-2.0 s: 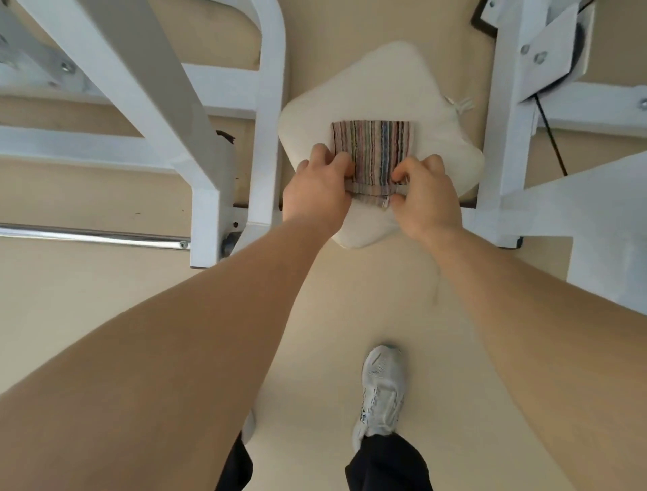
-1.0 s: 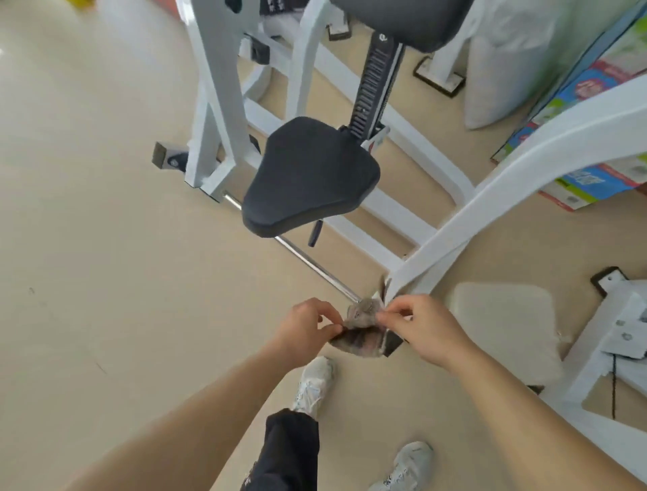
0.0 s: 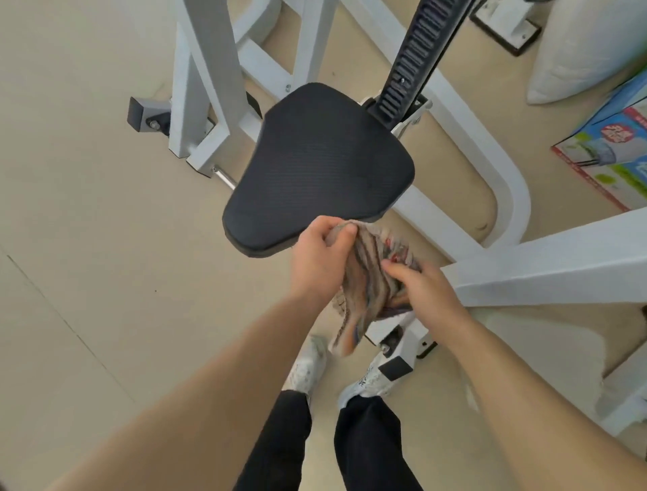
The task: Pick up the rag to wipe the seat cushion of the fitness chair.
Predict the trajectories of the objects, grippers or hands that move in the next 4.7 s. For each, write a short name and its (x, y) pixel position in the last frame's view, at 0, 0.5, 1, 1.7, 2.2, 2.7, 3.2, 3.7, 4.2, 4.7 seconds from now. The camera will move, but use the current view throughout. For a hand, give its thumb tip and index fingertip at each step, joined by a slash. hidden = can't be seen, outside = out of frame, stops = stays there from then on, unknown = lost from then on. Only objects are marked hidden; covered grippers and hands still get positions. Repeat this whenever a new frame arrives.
striped cloth rag: (370, 278) (384, 149) (331, 168) (317, 146) (319, 96) (329, 110) (325, 159) (319, 161) (308, 167) (288, 168)
left hand: (349, 224)/(348, 229) (313, 174)/(327, 177) (275, 143)/(277, 135) (241, 153)/(250, 150) (227, 133)/(230, 118) (266, 141)/(272, 117) (298, 138)/(307, 125) (278, 115)/(293, 107) (279, 156)/(278, 152) (229, 150)/(226, 142)
right hand: (380, 263)/(374, 272) (354, 182)/(369, 156) (303, 221)/(300, 193) (280, 178)/(294, 159) (281, 110)/(293, 94) (300, 136)/(311, 116) (283, 206)/(284, 178) (279, 204)/(286, 173) (312, 212)/(310, 198) (313, 241)/(310, 213)

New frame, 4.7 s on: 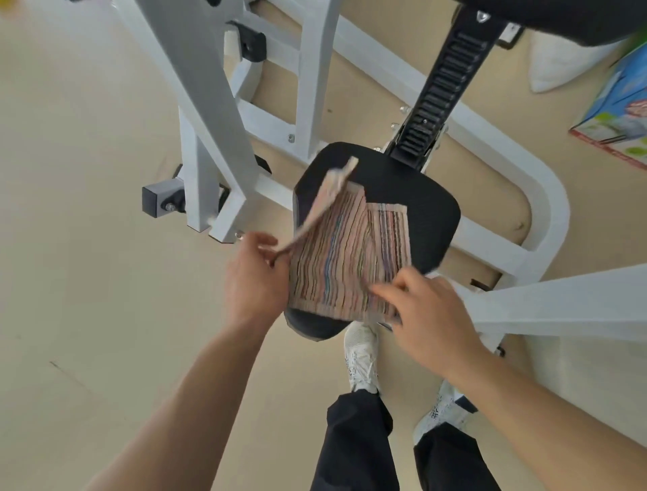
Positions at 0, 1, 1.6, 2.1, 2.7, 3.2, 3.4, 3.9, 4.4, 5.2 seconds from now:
striped cloth rag: (346, 253) (340, 248) (331, 181) (319, 216) (360, 192) (320, 193) (314, 214) (323, 205) (316, 208) (321, 290)
left hand: (280, 248)/(273, 239) (325, 239)/(320, 205) (332, 134)/(333, 153) (298, 188)/(307, 175) (378, 152)/(368, 155) (314, 150)/(327, 155) (293, 190)/(306, 181) (299, 181)/(301, 171) (287, 191)/(296, 188) (297, 309)/(297, 274)
right hand: (385, 318)/(373, 288) (337, 256)/(349, 221) (335, 148)/(346, 146) (306, 196)/(312, 162) (374, 174)/(387, 151) (314, 164)/(322, 144) (298, 204)/(301, 170) (311, 192)/(319, 158) (297, 194)/(305, 161) (312, 327)/(328, 292)

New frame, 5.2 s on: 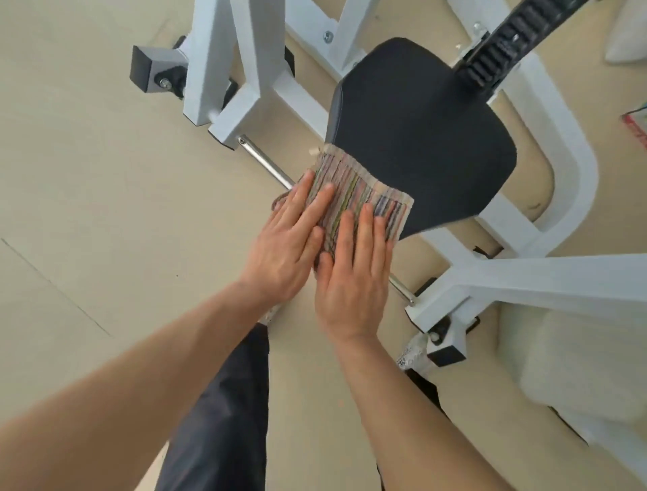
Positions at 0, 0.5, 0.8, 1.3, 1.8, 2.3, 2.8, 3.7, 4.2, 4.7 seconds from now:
striped cloth rag: (349, 208) (375, 195) (389, 190) (364, 205) (443, 169) (416, 183) (467, 135) (464, 159) (411, 183) (352, 209)
left hand: (318, 222)/(325, 183) (376, 211)/(411, 191) (406, 212)/(439, 195) (348, 238)/(370, 212) (470, 191)/(498, 166) (436, 198)/(469, 179) (509, 122)/(494, 119) (492, 174)/(519, 154) (420, 201)/(452, 186) (326, 248)/(355, 214)
right hand: (328, 247)/(354, 213) (370, 233)/(400, 226) (405, 218)/(438, 209) (366, 238)/(405, 230) (486, 197)/(494, 194) (453, 206)/(479, 203) (516, 128)/(490, 140) (491, 187)/(512, 172) (447, 206)/(469, 210) (336, 251)/(387, 235)

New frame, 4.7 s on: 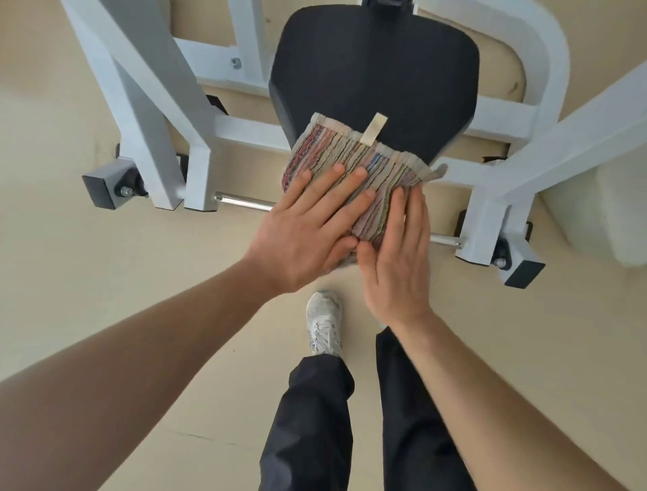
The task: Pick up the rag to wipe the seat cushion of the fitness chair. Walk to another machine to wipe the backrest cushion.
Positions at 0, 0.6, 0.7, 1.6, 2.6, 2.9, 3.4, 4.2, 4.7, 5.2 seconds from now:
striped cloth rag: (356, 184) (341, 176) (345, 177) (398, 287) hidden hidden hidden hidden hidden hidden
left hand: (354, 236)/(360, 188) (350, 239)/(335, 177) (372, 245)/(341, 187) (372, 276)/(370, 248) unknown
right hand: (366, 232)/(403, 189) (339, 239)/(355, 166) (355, 237)/(360, 163) (383, 270)/(394, 274) unknown

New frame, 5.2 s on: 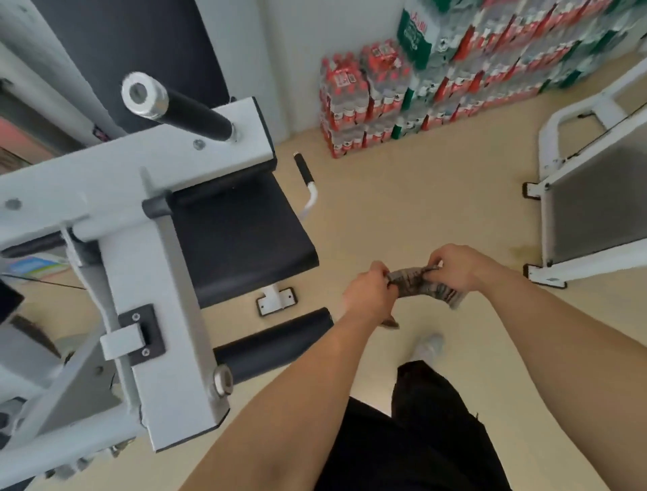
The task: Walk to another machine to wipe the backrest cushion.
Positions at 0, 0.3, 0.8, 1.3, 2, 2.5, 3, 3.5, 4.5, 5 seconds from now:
striped cloth rag: (417, 284) (410, 218) (360, 140) (237, 115) (245, 197) (226, 218) (257, 211) (211, 232) (205, 261) (254, 238)
left hand: (391, 283)/(384, 273) (389, 215)/(380, 218) (334, 142)/(332, 147) (240, 145)/(234, 140) (275, 202)/(276, 209) (227, 219)/(210, 228) (266, 211)/(249, 221) (214, 234)/(197, 246) (213, 264)/(194, 283) (260, 241)/(242, 256)
right hand: (426, 276)/(432, 277) (413, 204)/(416, 207) (359, 126)/(375, 117) (232, 95)/(240, 97) (268, 178)/(267, 187) (225, 216)/(205, 216) (266, 208)/(246, 209) (210, 232)/(189, 233) (205, 261)/(182, 268) (254, 236)/(234, 245)

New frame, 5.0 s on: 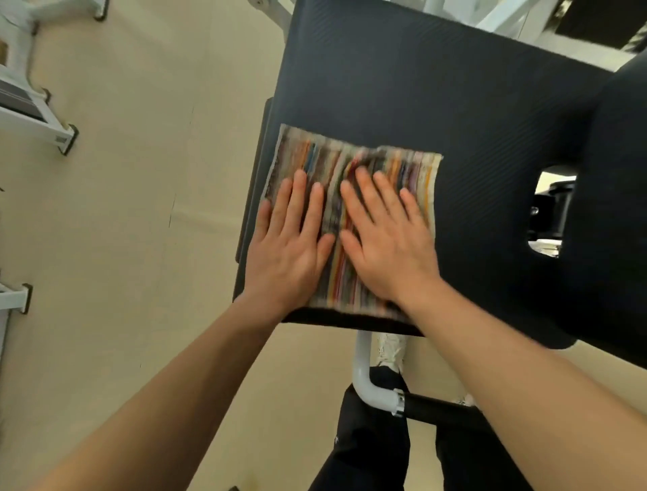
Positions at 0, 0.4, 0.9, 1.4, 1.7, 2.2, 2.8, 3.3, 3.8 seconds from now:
striped cloth rag: (344, 225) (362, 70) (342, 209) (507, 270) (441, 278) (471, 238) (491, 134) (506, 108) (476, 98)
left hand: (327, 233)/(311, 187) (338, 60)/(325, 15) (330, 216)/(313, 170) (524, 305)/(530, 257) (414, 299)/(417, 252) (475, 251)/(473, 204) (496, 127)/(492, 82) (539, 68)/(540, 44) (483, 36)/(472, 34)
right hand: (345, 228)/(352, 181) (358, 52)/(375, 6) (343, 219)/(348, 175) (523, 307)/(544, 290) (426, 309)/(461, 270) (482, 247)/(526, 220) (510, 120)/(554, 85) (547, 65)/(591, 43) (507, 35)/(509, 48)

